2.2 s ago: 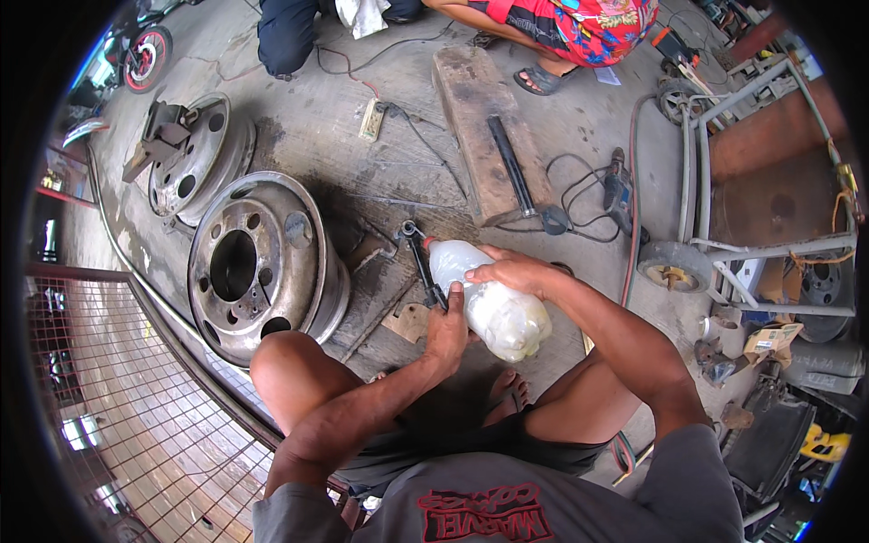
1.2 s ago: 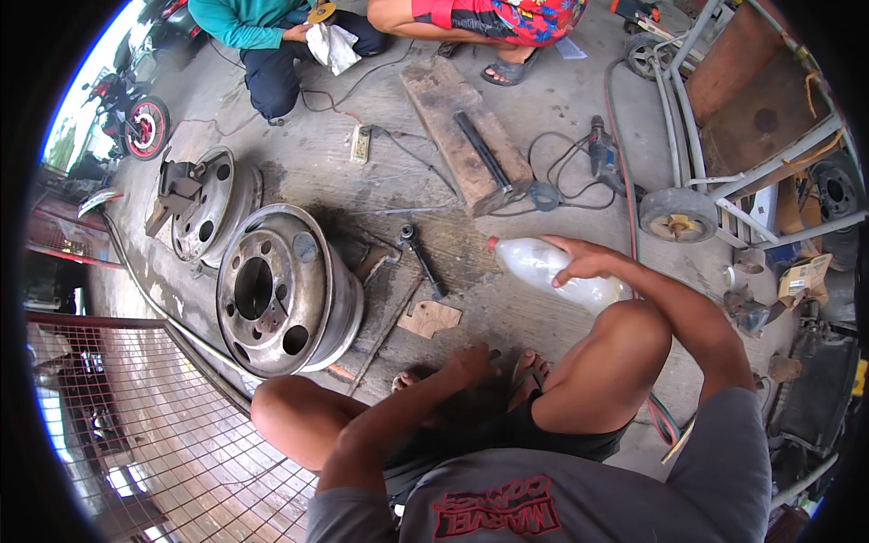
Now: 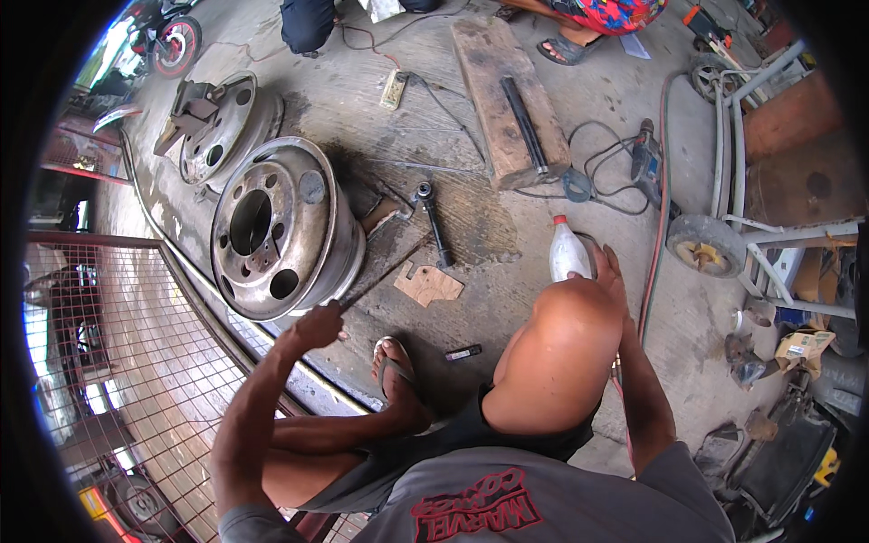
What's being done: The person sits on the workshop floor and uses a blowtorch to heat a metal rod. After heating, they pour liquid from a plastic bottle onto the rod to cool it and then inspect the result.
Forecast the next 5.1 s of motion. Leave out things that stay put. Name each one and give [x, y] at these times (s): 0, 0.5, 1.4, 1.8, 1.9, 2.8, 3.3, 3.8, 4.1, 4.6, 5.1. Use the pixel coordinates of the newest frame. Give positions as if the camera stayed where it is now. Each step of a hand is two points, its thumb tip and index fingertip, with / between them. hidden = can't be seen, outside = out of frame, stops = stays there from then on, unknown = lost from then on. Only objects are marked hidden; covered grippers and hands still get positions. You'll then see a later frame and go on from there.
long rusty metal rod: [356, 299] [389, 170] [389, 145] [387, 111] [388, 112] [382, 113] [381, 118] [389, 110] [391, 106] [382, 105] [364, 100]
left hand: [344, 314]/[342, 309] [405, 210]/[415, 194] [428, 182]/[429, 169] [419, 126]/[410, 121] [419, 126]/[409, 120] [416, 128]/[408, 121] [422, 133]/[415, 124] [430, 129]/[416, 126] [431, 123]/[418, 118] [415, 117]/[410, 116] [411, 106]/[397, 114]
right hand: [582, 279]/[605, 243] [400, 185]/[425, 150] [401, 141]/[424, 146] [385, 83]/[419, 82] [389, 82]/[417, 79] [383, 84]/[412, 83] [382, 93]/[410, 94] [393, 96]/[432, 98] [392, 87]/[433, 86] [394, 71]/[423, 73] [373, 70]/[397, 70]

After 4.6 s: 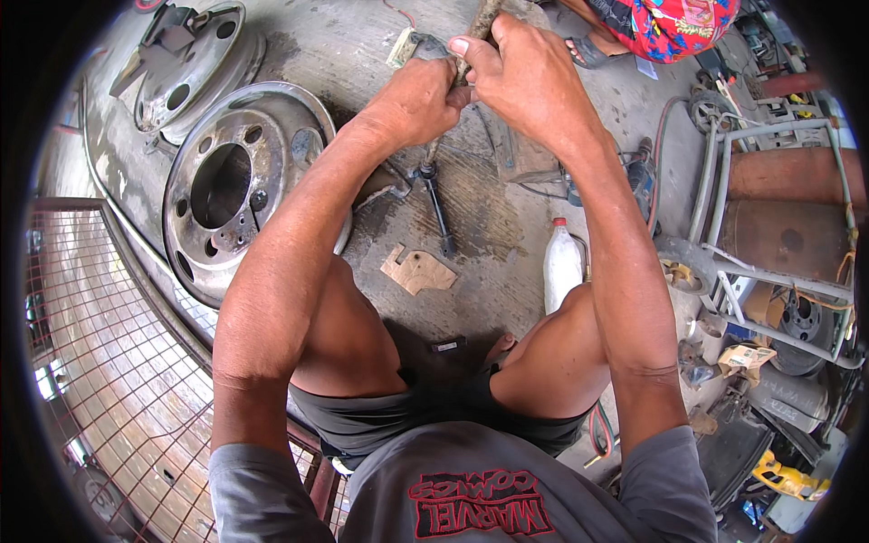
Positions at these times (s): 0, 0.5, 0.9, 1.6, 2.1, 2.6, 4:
long rusty metal rod: [459, 79] [433, 66] [439, 57] [428, 55] [401, 60] [381, 64] [421, 57]
left hand: [454, 95]/[444, 92] [450, 81]/[423, 84] [453, 71]/[433, 68] [454, 63]/[435, 72] [417, 51]/[407, 73] [386, 37]/[381, 56] [447, 64]/[429, 76]
right hand: [473, 40]/[498, 52] [439, 28]/[461, 37] [421, 24]/[466, 33] [626, 163]/[635, 166] [575, 335]/[575, 339] [568, 380]/[568, 386] [606, 367]/[605, 372]

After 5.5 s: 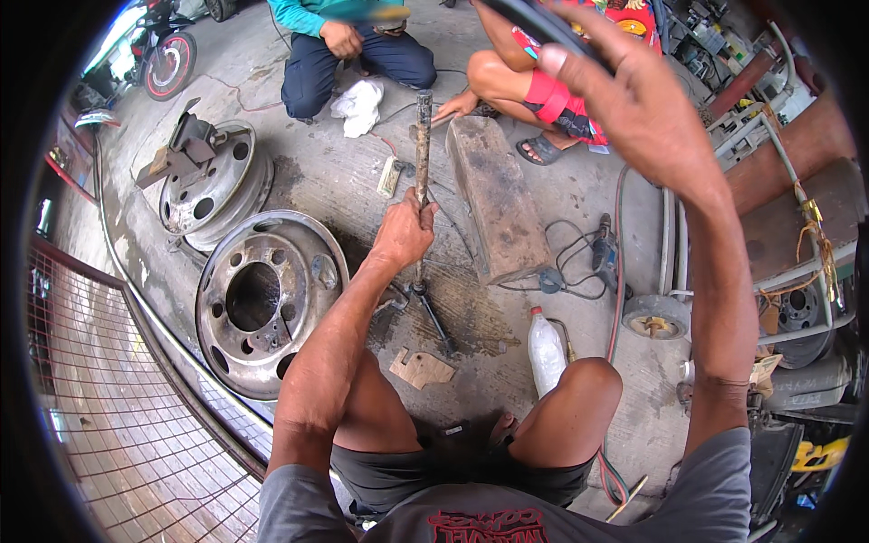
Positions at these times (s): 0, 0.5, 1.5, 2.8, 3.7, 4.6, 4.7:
long rusty metal rod: [421, 193] [431, 193] [405, 206] [438, 225] [427, 218] [440, 236] [453, 242]
black metal pipe: [550, 30] [565, 52] hidden [556, 129] [676, 81] [505, 228] [511, 237]
left hand: [433, 206]/[416, 203] [439, 208]/[424, 202] [418, 218]/[402, 211] [446, 249]/[438, 230] [440, 241]/[426, 233] [439, 244]/[432, 225] [444, 252]/[443, 231]
right hand: [547, 50]/[537, 24] [548, 66]/[549, 31] outside [558, 164]/[556, 102] [627, 109]/[642, 49] [515, 272]/[521, 237] [513, 268]/[522, 234]

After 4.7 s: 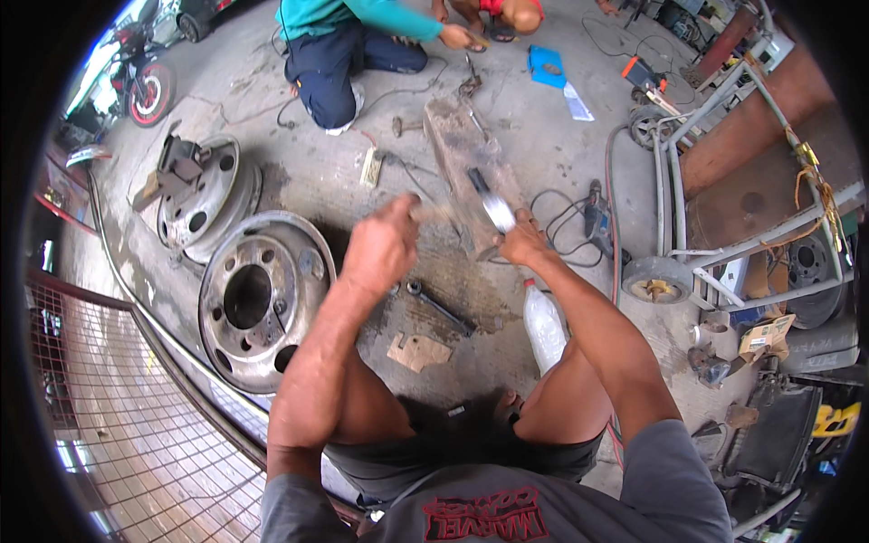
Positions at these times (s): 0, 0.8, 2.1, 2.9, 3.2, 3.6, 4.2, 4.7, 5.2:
long rusty metal rod: [424, 213] [489, 186] [537, 178] [498, 167] [496, 159] [440, 149] [291, 119] [335, 127] [355, 141]
black metal pipe: [494, 206] hidden [519, 199] stops
left hand: [415, 223]/[412, 203] [476, 195]/[462, 181] [501, 238]/[491, 253] [476, 218]/[478, 235] [476, 218]/[481, 240] [438, 161]/[438, 195] [323, 117]/[303, 143] [376, 114]/[344, 128] [371, 143]/[337, 160]
right hand: [499, 237]/[506, 203] [479, 210]/[474, 201] [523, 173]/[524, 174] [482, 167]/[486, 166] [482, 171]/[482, 171] [477, 172]/[485, 157] [455, 201]/[458, 182] [461, 207]/[460, 188] [470, 183]/[489, 134]

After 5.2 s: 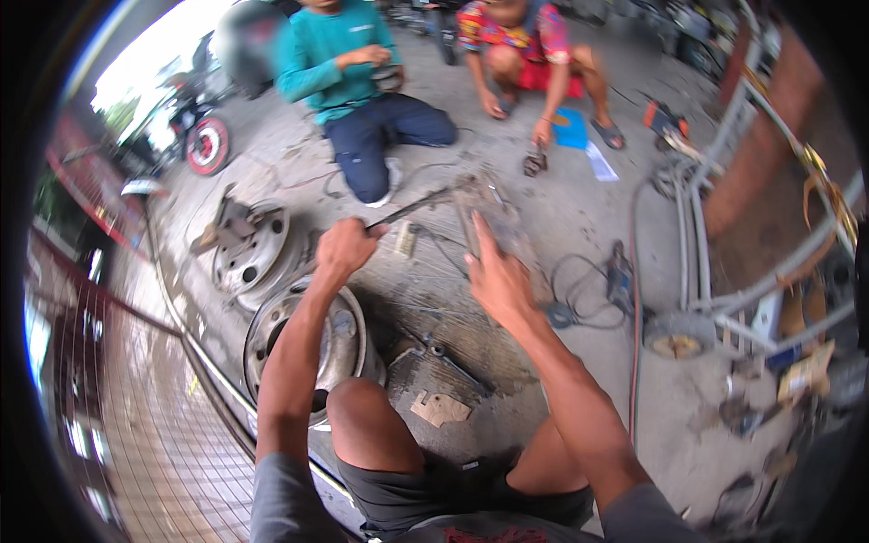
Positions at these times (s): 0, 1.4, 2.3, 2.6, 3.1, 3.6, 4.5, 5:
long rusty metal rod: [377, 225] [389, 251] [468, 242] [489, 243] [482, 236] [519, 248] stops
left hand: [390, 227]/[364, 241] [392, 259]/[376, 279] [477, 237]/[476, 244] [489, 228]/[483, 236] [501, 225]/[491, 222] [521, 236]/[506, 233] [439, 326]/[427, 320] [533, 301]/[531, 281]
right hand: [471, 263]/[486, 217] [408, 370]/[393, 332] [473, 331]/[471, 305] [478, 325]/[478, 301] [489, 324]/[491, 306] [505, 325]/[508, 310] [488, 339]/[489, 322] [528, 246]/[523, 251]

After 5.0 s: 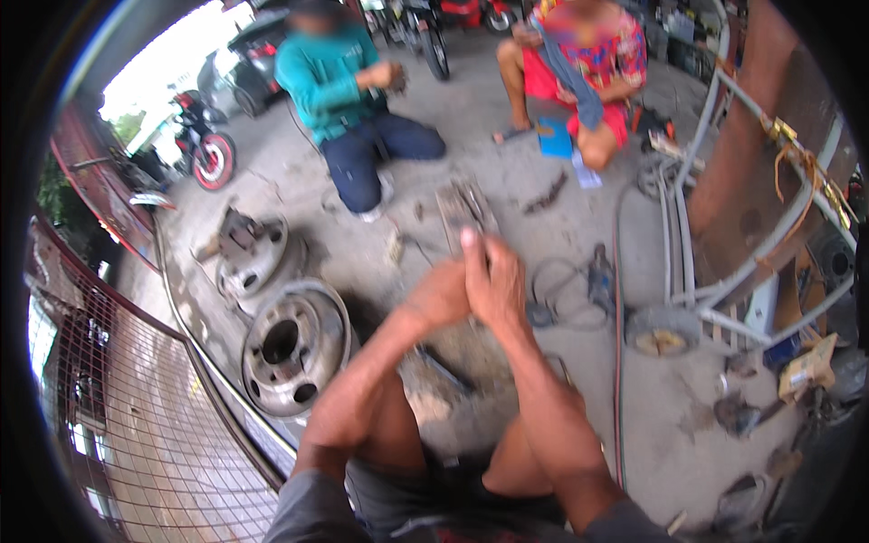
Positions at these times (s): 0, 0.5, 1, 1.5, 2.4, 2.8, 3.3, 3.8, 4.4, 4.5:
left hand: [489, 292]/[489, 274] [433, 230]/[430, 249] [370, 247]/[362, 252] [348, 255]/[341, 258] [359, 258]/[350, 259] [365, 259]/[356, 261] [384, 289]/[373, 272] [399, 278]/[387, 262] [424, 293]/[412, 276] [430, 301]/[415, 287]
right hand: [470, 237]/[472, 245] [538, 247]/[541, 251] [478, 446]/[482, 438] [469, 474]/[458, 464] [458, 477]/[451, 465] [450, 465]/[441, 453] [449, 458]/[442, 451] [413, 403]/[419, 395] [433, 359]/[436, 348] [423, 346]/[422, 334]

